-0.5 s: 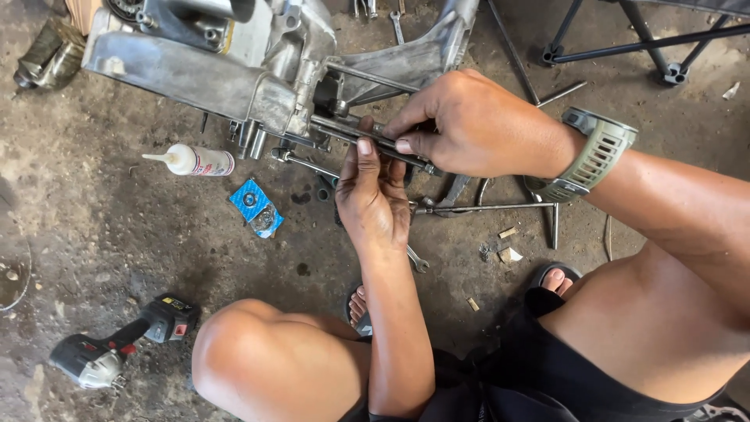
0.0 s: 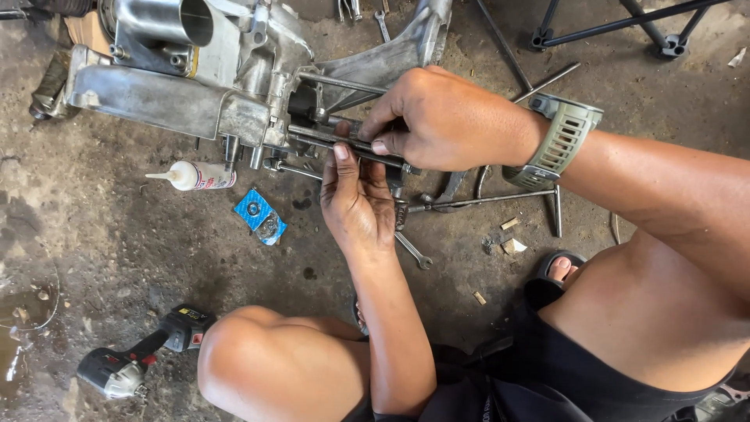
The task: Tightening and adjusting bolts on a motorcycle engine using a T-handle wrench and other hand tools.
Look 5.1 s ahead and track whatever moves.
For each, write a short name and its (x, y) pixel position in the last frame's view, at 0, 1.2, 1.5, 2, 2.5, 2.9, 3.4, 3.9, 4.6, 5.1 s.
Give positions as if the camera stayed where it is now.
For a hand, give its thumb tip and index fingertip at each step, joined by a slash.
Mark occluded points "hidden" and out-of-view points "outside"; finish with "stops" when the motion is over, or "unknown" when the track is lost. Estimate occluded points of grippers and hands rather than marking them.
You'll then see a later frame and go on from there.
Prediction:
short steel stud rod: (340, 140) (338, 132) (373, 134) (409, 165) (411, 183) (408, 172) (413, 180) (422, 173) (415, 177) (421, 166)
long steel stud with nuts: (349, 151) (351, 153) (355, 152) (353, 153) (366, 159) (363, 158) (358, 155) (362, 149) (358, 156) (351, 154)
left hand: (341, 150)/(341, 129) (338, 151)/(340, 135) (338, 157)/(340, 136) (345, 155)/(348, 135) (356, 153)/(367, 136) (348, 152)/(360, 135) (343, 145)/(353, 153) (360, 146)/(366, 136) (362, 146)/(363, 134) (356, 150)/(357, 126)
right hand: (382, 143)/(362, 143) (383, 145)/(367, 143) (426, 149)/(409, 140) (409, 182)/(438, 186) (413, 196)/(422, 185) (409, 188)/(421, 180) (409, 198)/(409, 165) (405, 174)/(411, 143) (397, 171)/(401, 159) (399, 162)/(398, 175)

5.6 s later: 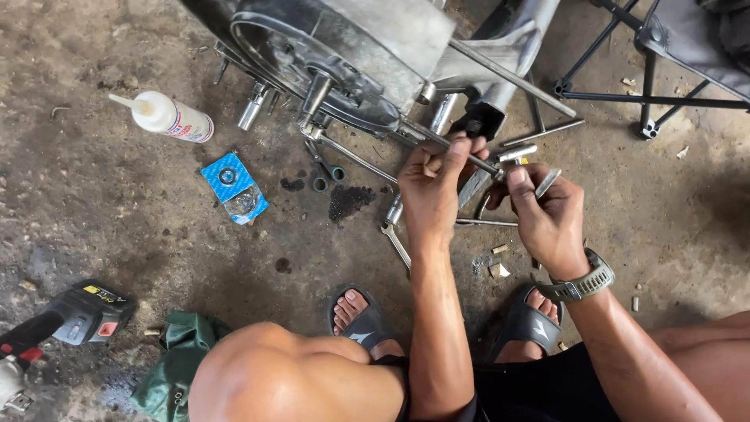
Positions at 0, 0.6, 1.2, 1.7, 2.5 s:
short steel stud rod: (545, 185) (542, 183) (529, 182) (520, 183) (540, 173)
left hand: (464, 143)/(458, 133) (453, 146)/(457, 132) (448, 145)/(453, 138) (442, 150)/(444, 136) (462, 145)/(457, 146)
right hand: (506, 173)/(495, 183) (505, 168)/(503, 169) (487, 170)/(490, 182) (493, 173)/(491, 169) (500, 159)/(490, 197)

